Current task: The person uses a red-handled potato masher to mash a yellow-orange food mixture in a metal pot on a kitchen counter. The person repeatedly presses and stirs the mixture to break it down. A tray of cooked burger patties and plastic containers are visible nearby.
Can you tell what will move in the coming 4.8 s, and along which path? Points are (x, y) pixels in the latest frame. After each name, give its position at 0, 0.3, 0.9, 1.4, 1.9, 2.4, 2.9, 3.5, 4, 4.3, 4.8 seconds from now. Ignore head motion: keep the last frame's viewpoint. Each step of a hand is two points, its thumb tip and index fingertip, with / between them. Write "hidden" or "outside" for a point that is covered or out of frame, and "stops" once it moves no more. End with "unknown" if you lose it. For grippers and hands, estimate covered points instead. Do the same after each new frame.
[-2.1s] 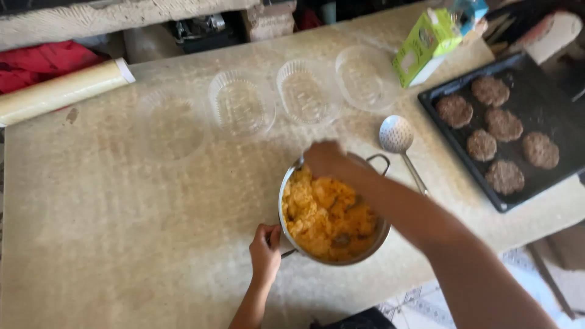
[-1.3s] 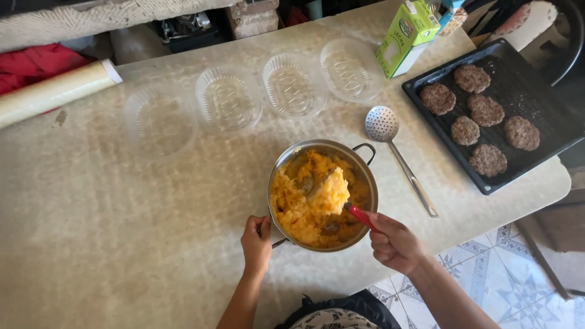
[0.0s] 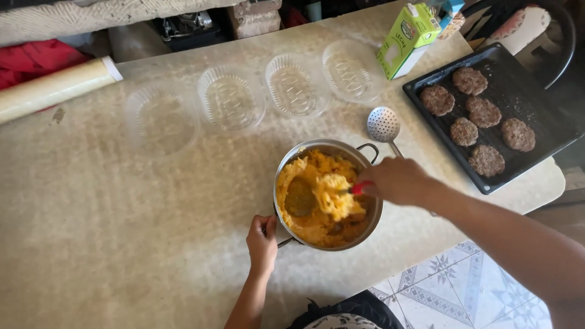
red-handled potato masher: (349, 191) hidden hidden hidden (323, 182) (311, 203) hidden hidden (314, 194) (316, 200) (318, 209)
left hand: (273, 218)/(273, 225) (274, 220)/(275, 226) (274, 217)/(273, 224) (274, 216)/(272, 224) (273, 219)/(272, 228) (269, 220)/(268, 229) (271, 226)/(270, 229) (310, 254)/(313, 254) (262, 234)/(270, 240) (272, 152)/(275, 153) (252, 176)/(253, 178)
right hand: (357, 192)/(359, 190) (337, 212)/(341, 218) (315, 235)/(317, 227) (300, 208)/(300, 203) (330, 179)/(328, 183) (321, 204)/(321, 204) (306, 193)/(305, 198) (296, 176)/(291, 177) (322, 192)/(321, 195) (289, 182)/(290, 178) (336, 216)/(333, 210)

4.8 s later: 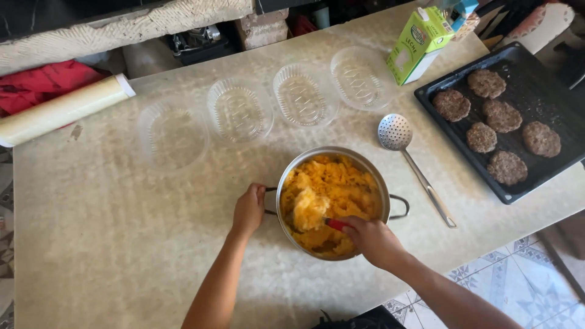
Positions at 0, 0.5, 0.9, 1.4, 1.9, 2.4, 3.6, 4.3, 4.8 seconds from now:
red-handled potato masher: (327, 221) (344, 230) (348, 220) (332, 227) (338, 218) hidden hidden hidden hidden
left hand: (262, 187)/(263, 189) (265, 218)/(267, 219) (265, 218)/(268, 218) (265, 219)/(270, 222) (268, 220)/(270, 222) (267, 223)/(272, 224) (279, 239)/(280, 234) (283, 244)/(283, 237) (286, 248)/(284, 240)
right hand: (346, 229)/(343, 222) (361, 247)/(362, 264) (367, 240)/(366, 260) (349, 224)/(353, 226) (349, 217)/(350, 216) (330, 227)/(323, 229) (303, 183)/(302, 182) (315, 188)/(314, 188) (327, 168)/(339, 165)

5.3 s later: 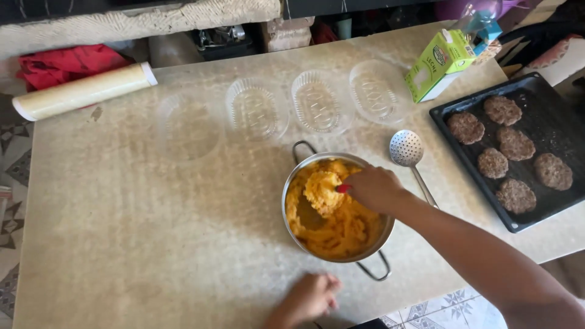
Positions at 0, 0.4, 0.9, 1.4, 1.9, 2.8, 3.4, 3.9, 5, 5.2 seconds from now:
red-handled potato masher: (337, 189) (336, 206) (334, 228) (354, 208) (357, 219) (364, 220) (338, 194) hidden (305, 195) (320, 186)
metal pot of orange mash: (337, 207) (342, 206) (341, 198) (338, 196) (336, 193) (334, 192) (337, 193) (338, 193) (340, 197) (341, 199)
left hand: (340, 282)/(340, 291) (280, 174)/(279, 174) (278, 185)/(275, 195) (275, 196)/(273, 206) (273, 205)/(272, 215) (272, 209)/(274, 219) (274, 210)/(275, 220) (274, 207)/(275, 218) (282, 231)/(284, 238) (285, 233)/(287, 241)
right hand: (347, 187)/(338, 188) (311, 215)/(313, 214) (352, 236)/(348, 235) (366, 210)/(357, 209) (365, 223)/(365, 219) (381, 237)/(375, 253) (343, 176)/(344, 169) (295, 171)/(293, 193) (308, 166)/(319, 188) (343, 146)/(327, 173)

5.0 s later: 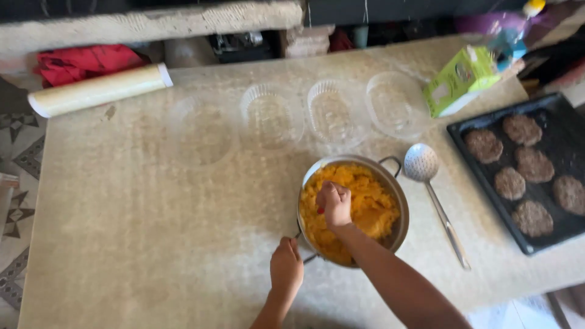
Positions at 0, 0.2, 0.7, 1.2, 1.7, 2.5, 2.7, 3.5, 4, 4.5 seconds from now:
red-handled potato masher: (321, 210) (337, 203) (337, 183) (337, 183) (330, 209) (331, 212) (336, 232) (339, 231) (341, 231) (343, 235)
metal pot of orange mash: (353, 211) (354, 213) (355, 216) (357, 218) (359, 222) (360, 224) (361, 225) (362, 223) (362, 233) (359, 221)
left hand: (293, 242)/(295, 249) (296, 244)/(298, 253) (300, 251)/(298, 258) (299, 247)/(297, 258) (298, 248)/(296, 258) (298, 245)/(295, 256) (299, 243)/(295, 252) (297, 242)/(294, 254) (294, 221)/(289, 234) (293, 217)/(288, 227)
right hand: (326, 181)/(335, 203) (364, 163)/(346, 190) (354, 156)/(362, 172) (348, 156)/(355, 171) (339, 190)/(330, 209) (340, 189)/(347, 206) (343, 204)/(345, 230) (334, 207)/(339, 226) (347, 208)/(355, 229) (352, 207)/(358, 230)

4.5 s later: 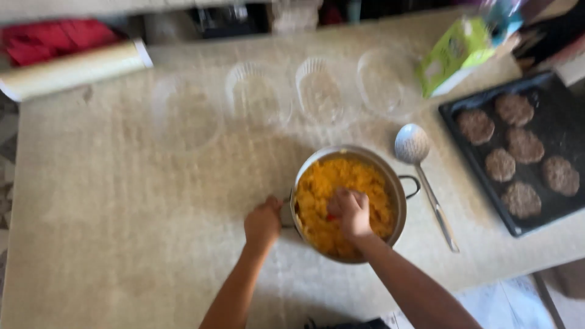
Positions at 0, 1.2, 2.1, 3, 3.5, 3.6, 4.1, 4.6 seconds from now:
red-handled potato masher: (331, 218) (381, 209) (340, 187) (341, 174) (331, 200) (332, 200) (334, 202) hidden
metal pot of orange mash: (348, 204) (346, 203) (359, 198) (363, 197) (366, 206) (366, 208) stops
left hand: (280, 201)/(276, 211) (288, 254)/(288, 256) (301, 184)/(290, 196) (305, 193)/(298, 208) (306, 196)/(300, 208) (304, 197)/(301, 210) (304, 198)/(299, 210) (310, 201)/(299, 216)
right hand: (340, 190)/(345, 213) (432, 188)/(435, 210) (346, 161)/(342, 181) (357, 145)/(358, 166) (339, 174)/(332, 199) (349, 188)/(341, 208) (340, 177)/(341, 197) (351, 212)/(346, 218)

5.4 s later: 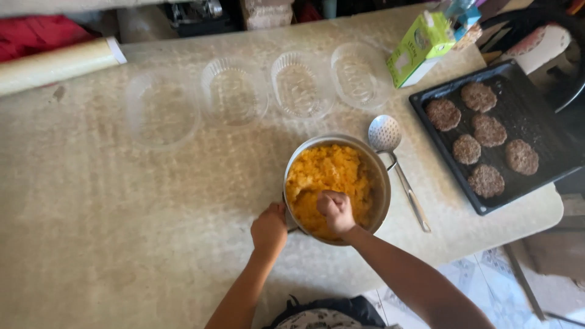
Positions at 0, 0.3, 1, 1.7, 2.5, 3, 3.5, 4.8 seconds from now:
red-handled potato masher: hidden (344, 202) (356, 213) (364, 203) (365, 219) (381, 218) (365, 197) (301, 176)
left hand: (283, 203)/(279, 217) (284, 217)/(283, 224) (288, 224)/(287, 229) stops
right hand: (324, 196)/(325, 213) (385, 169)/(387, 185) (362, 242)/(363, 210) (384, 213)/(378, 231) (377, 227)/(376, 251) (391, 241)/(400, 231) (384, 208)/(387, 200) (306, 153)/(302, 176)

